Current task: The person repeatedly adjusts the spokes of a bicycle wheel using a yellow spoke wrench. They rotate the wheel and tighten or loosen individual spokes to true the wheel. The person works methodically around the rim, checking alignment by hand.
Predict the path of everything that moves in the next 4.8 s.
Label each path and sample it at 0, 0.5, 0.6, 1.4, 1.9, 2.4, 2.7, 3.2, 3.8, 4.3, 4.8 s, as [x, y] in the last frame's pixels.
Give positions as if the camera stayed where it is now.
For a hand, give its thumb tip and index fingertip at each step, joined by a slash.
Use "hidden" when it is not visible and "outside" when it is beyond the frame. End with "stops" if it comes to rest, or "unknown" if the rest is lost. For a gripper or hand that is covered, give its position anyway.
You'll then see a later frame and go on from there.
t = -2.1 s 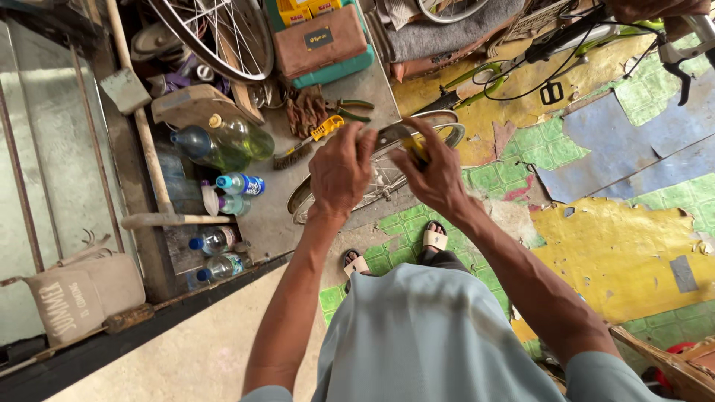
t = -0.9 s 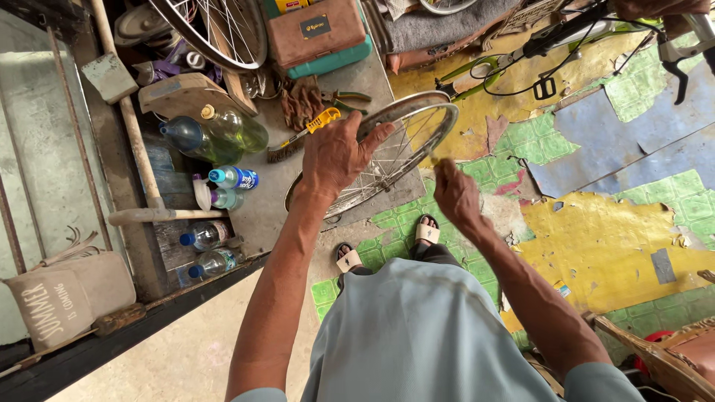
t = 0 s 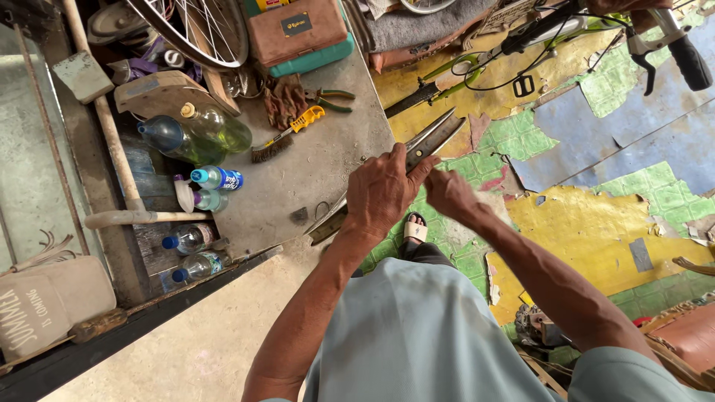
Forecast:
small tireless spoked bicycle wheel: [385, 179] [393, 183] [394, 183] [369, 162] [364, 161] [378, 179] [389, 192] [377, 180] [369, 164] [361, 157] [354, 153]
yellow-handled spoke tool: hidden hidden hidden [411, 168] [425, 148] [424, 159] [438, 170] [429, 165] [405, 168] [397, 172] [384, 173]
left hand: [437, 159]/[400, 166] [451, 173]/[416, 174] [451, 173]/[415, 175] [392, 131]/[362, 142] [372, 132]/[344, 141] [409, 173]/[375, 174] [429, 195]/[394, 194] [411, 171]/[378, 177] [386, 142]/[355, 152] [364, 117]/[337, 136] [355, 100]/[334, 114]
right hand: [431, 172]/[437, 187] [451, 159]/[449, 159] [466, 145]/[466, 136] [411, 157]/[412, 164] [425, 142]/[426, 155] [420, 162]/[415, 167] [422, 179]/[411, 180] [435, 169]/[437, 177] [409, 172]/[410, 175] [397, 173]/[401, 179] [386, 178]/[390, 182]

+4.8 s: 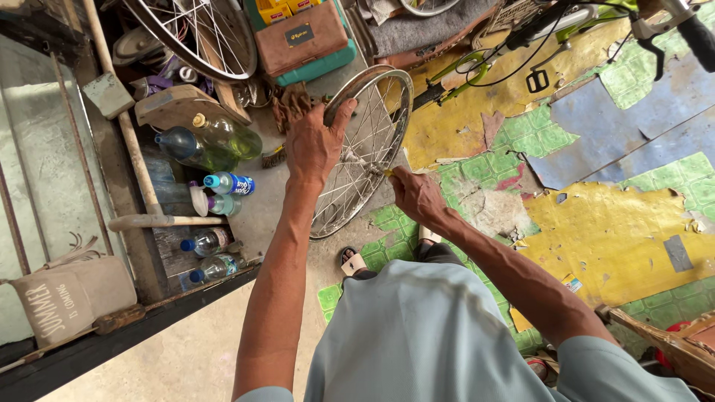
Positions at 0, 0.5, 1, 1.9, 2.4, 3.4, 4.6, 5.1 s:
small tireless spoked bicycle wheel: [355, 154] [355, 152] [364, 150] [374, 148] [384, 153] [392, 166] [377, 153] [375, 149]
yellow-handled spoke tool: [389, 173] [389, 179] [382, 183] [359, 211] [361, 223] hidden hidden [388, 185]
left hand: [353, 102]/[335, 117] [350, 94]/[332, 115] [368, 95]/[347, 117] [388, 93]/[358, 106] [402, 115]/[373, 128] [434, 140]/[403, 150] [398, 108]/[369, 118] [387, 94]/[358, 105]
right hand: [391, 178]/[396, 182] [390, 181]/[393, 187] [381, 186]/[385, 195] [363, 211]/[362, 224] [365, 220]/[364, 231] [413, 207]/[419, 212] [397, 194]/[398, 189] [386, 187]/[387, 190]

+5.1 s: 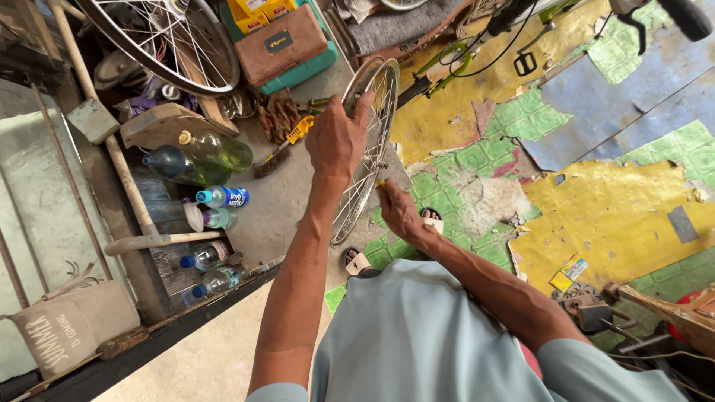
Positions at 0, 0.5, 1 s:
yellow-handled spoke tool: [381, 184] [340, 210] [363, 189]
right hand: [379, 186]/[381, 189] [350, 222]/[356, 224] [370, 196]/[365, 194]

